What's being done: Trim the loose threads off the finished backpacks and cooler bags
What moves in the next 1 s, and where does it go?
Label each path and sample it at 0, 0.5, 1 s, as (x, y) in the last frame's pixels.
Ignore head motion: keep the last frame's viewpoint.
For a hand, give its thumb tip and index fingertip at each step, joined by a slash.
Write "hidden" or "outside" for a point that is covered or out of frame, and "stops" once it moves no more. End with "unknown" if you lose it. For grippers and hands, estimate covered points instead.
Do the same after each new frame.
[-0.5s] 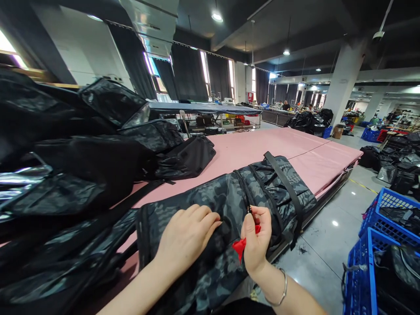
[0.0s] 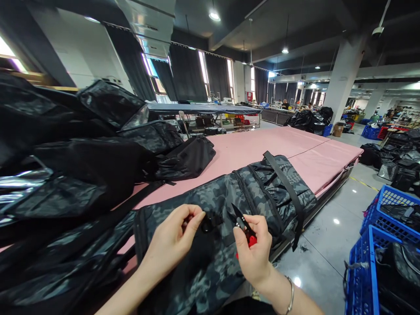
left hand: (203, 215)/(200, 221) (211, 221)/(216, 219) (213, 219)/(219, 227)

